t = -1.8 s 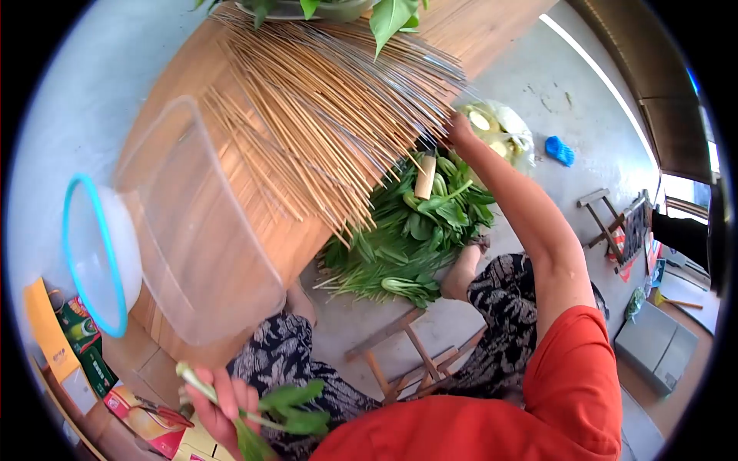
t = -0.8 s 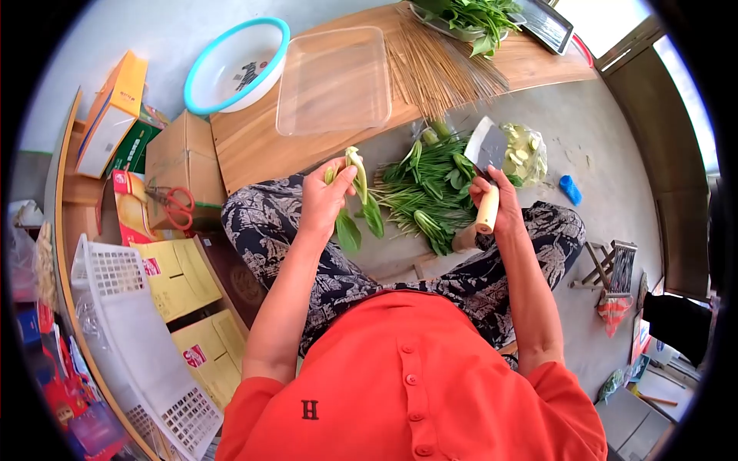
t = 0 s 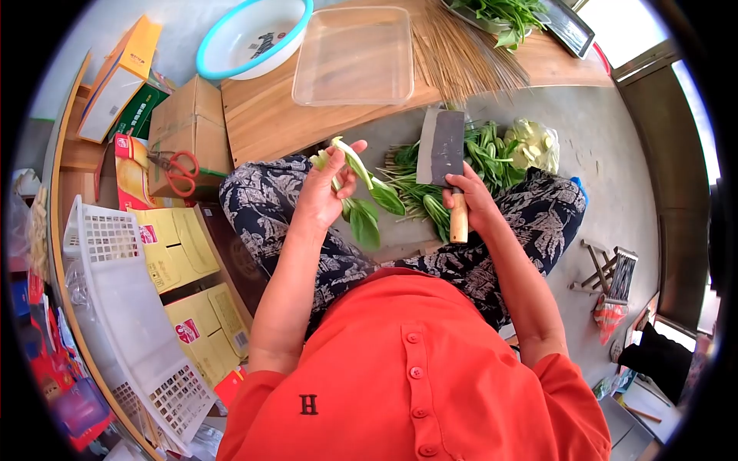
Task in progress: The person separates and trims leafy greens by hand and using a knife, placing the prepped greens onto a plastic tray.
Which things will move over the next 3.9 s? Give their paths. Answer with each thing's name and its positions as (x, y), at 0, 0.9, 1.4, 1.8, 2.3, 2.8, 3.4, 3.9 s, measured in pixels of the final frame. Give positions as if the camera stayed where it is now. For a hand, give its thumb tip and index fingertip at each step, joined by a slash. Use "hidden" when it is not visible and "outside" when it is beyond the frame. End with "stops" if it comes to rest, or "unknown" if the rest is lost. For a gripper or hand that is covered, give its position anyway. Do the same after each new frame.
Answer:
cleaver with wooden handle: (445, 161) (456, 173) (453, 179) (469, 142) (226, 55) (158, 135) (182, 123) (182, 123)
small bunch of bok choy leaves: (360, 194) (351, 170) (330, 50) (352, 61) stops
left hand: (336, 148)/(346, 149) (335, 124)/(346, 125) (379, 47)/(379, 19) (402, 140)/(399, 137) (272, 136)/(270, 136) (177, 126)/(182, 137) (182, 126)/(176, 124) (375, 65)/(383, 57)
right hand: (448, 177)/(444, 164) (458, 186)/(455, 174) (463, 184)/(458, 186) (470, 167)/(465, 158) (355, 124)/(342, 96) (452, 155)/(440, 152) (475, 175)/(470, 174) (431, 212)/(428, 207)

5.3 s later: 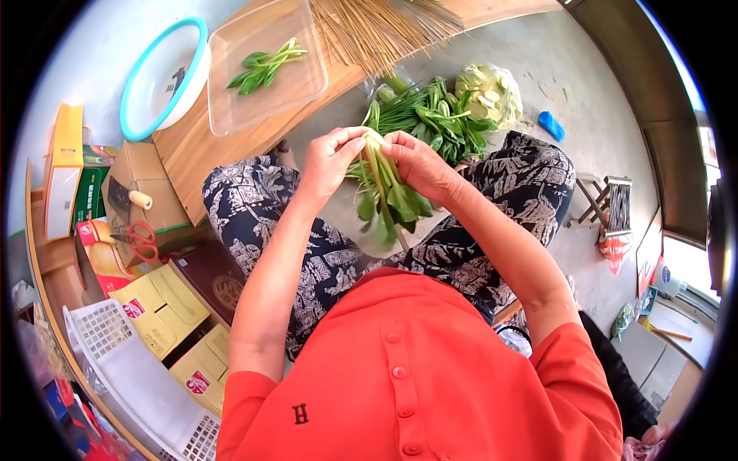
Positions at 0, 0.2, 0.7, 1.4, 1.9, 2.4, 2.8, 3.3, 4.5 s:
small bok choy head: (386, 184) (390, 190) (391, 196) (385, 176) (389, 175) (399, 149) (381, 179) (397, 188) (387, 191)
handful of loose bok choy leaves: hidden hidden hidden hidden hidden (358, 209) (344, 183) (344, 195) (343, 196)
left hand: (362, 140)/(369, 130) (363, 146)/(368, 136) (362, 141)/(364, 138) (366, 136)/(363, 134) (365, 147)/(363, 142) (373, 157)/(375, 170) (365, 140)/(355, 144) (371, 153)/(368, 155) (368, 150)/(365, 152)
right hand: (385, 145)/(383, 147) (385, 146)/(374, 147) (384, 152)/(366, 154) (375, 146)/(372, 135) (371, 151)/(379, 140) (387, 130)/(397, 118) (364, 149)/(363, 131) (376, 146)/(375, 150) (369, 159)/(364, 144)

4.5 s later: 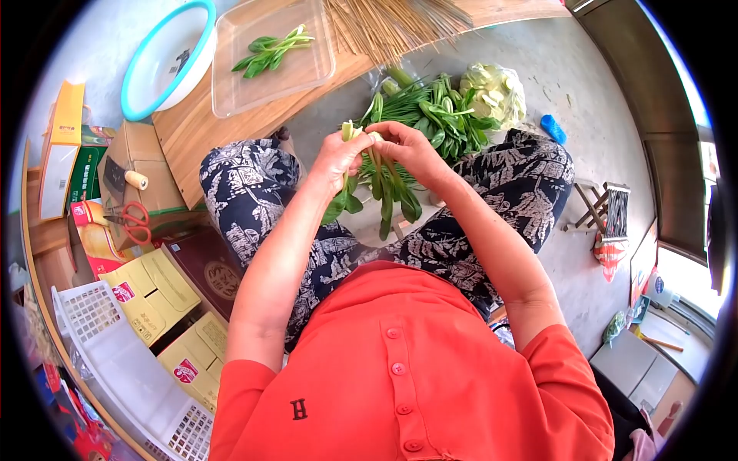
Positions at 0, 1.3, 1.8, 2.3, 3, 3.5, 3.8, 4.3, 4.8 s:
small bok choy head: (390, 179) (392, 170) (393, 163) (390, 163) (384, 168) (387, 160) (400, 136) (407, 141) (400, 126)
handful of loose bok choy leaves: (344, 182) (355, 184) (355, 187) (349, 175) (349, 179) (354, 186) (366, 182) (287, 56) (276, 50)
left hand: (372, 137)/(369, 140) (378, 150)/(374, 148) (384, 146)/(380, 147) (369, 126)/(371, 128) (381, 143)/(377, 142) (381, 152)/(378, 155) (379, 145)/(380, 148) (311, 38)/(306, 43) (298, 41)/(298, 19)
right hand: (372, 146)/(368, 132) (382, 147)/(376, 135) (386, 142)/(382, 130) (384, 130)/(380, 124) (381, 135)/(375, 129) (381, 146)/(381, 140) (396, 127)/(397, 118) (405, 115)/(401, 113) (412, 99)/(402, 98)

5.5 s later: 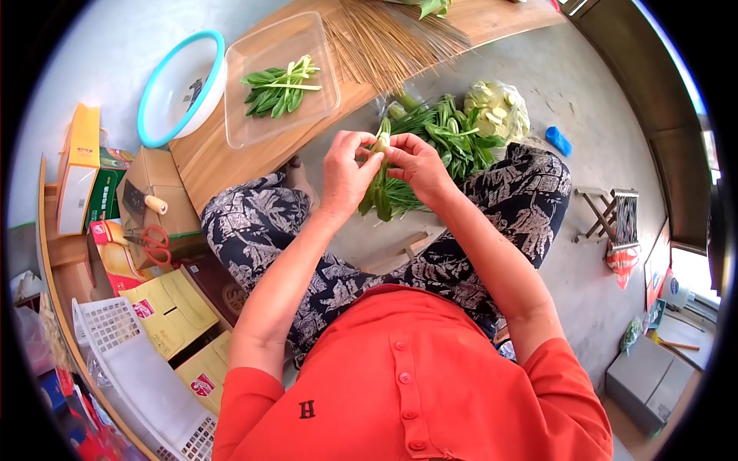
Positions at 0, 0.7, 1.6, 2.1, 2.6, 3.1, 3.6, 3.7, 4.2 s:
cleaver with wooden handle: (140, 201) (140, 201) (140, 201) (140, 201) (140, 201) (116, 181) (317, 75) (373, 83) (429, 115)
small bok choy head: (378, 173) (389, 191) (411, 168) (381, 167) (375, 188) (382, 183) (377, 173) (375, 175) (379, 204)
left hand: (380, 156)/(373, 138) (369, 160)/(369, 155) (311, 106)/(318, 96) (267, 137)/(266, 128) (153, 203)/(174, 200) (133, 187)/(143, 181) (308, 195)/(318, 175) (328, 196)/(338, 177) (372, 203)/(383, 185)
right hand: (389, 145)/(388, 144) (375, 160)/(373, 164) (417, 129)/(399, 135) (385, 145)/(365, 143) (380, 151)/(365, 152) (391, 151)/(377, 149) (389, 148)/(371, 146) (387, 150)/(370, 149) (391, 163)/(370, 154)

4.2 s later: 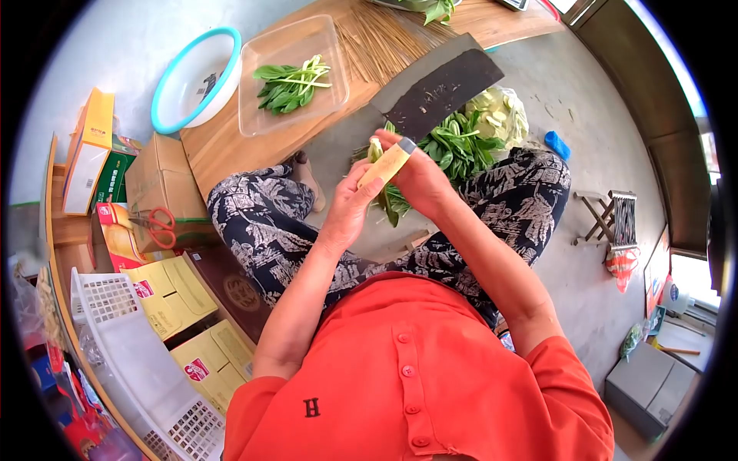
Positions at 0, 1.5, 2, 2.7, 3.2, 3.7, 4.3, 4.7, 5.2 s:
cleaver with wooden handle: (431, 101) (357, 175) (388, 147) (422, 141) (391, 45) (379, 42) stops
small bok choy head: (385, 182) (339, 212) (331, 190) (291, 78) hidden hidden hidden hidden hidden
large bok choy head: hidden hidden hidden hidden hidden hidden (449, 133) (448, 140) (433, 136)
left hand: (379, 178)/(389, 165) (334, 174)/(331, 172) (328, 169)/(328, 164) (283, 82)/(276, 58) (313, 87)/(311, 74) (328, 80)/(328, 70) (343, 79)/(344, 71) (351, 83)/(351, 75) (363, 86)/(366, 81)
right hand: (396, 146)/(378, 139) (410, 190)/(381, 167) (428, 177)/(409, 150) (435, 175)/(430, 156) (411, 71)/(404, 52) (400, 56)/(389, 49) (442, 145)/(437, 137) (435, 144)/(433, 142) (430, 122)/(427, 117)

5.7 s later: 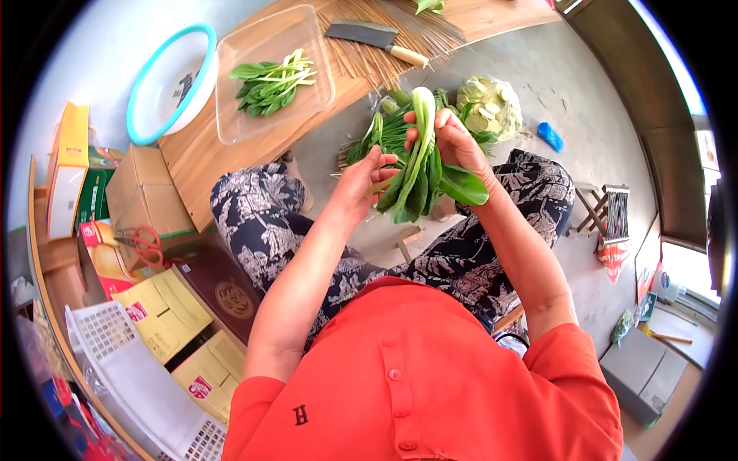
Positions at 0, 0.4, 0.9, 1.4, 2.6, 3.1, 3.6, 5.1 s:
large bok choy head: (423, 159) (417, 170) (408, 185) (401, 194) (411, 191) (407, 196) (423, 204) (400, 213)
left hand: (376, 148)/(395, 164) (347, 168)/(355, 162) (336, 168)/(335, 154) (371, 161)/(374, 155) (385, 185)/(384, 181) (383, 197)/(384, 195) (328, 103)/(328, 90) (380, 177)/(379, 164)
right hand: (439, 122)/(440, 123) (434, 138)/(436, 138) (410, 159)/(405, 140) (391, 178)/(384, 145) (392, 190)/(399, 178) (386, 197)/(392, 182) (394, 172)/(399, 173) (397, 169)/(376, 163)

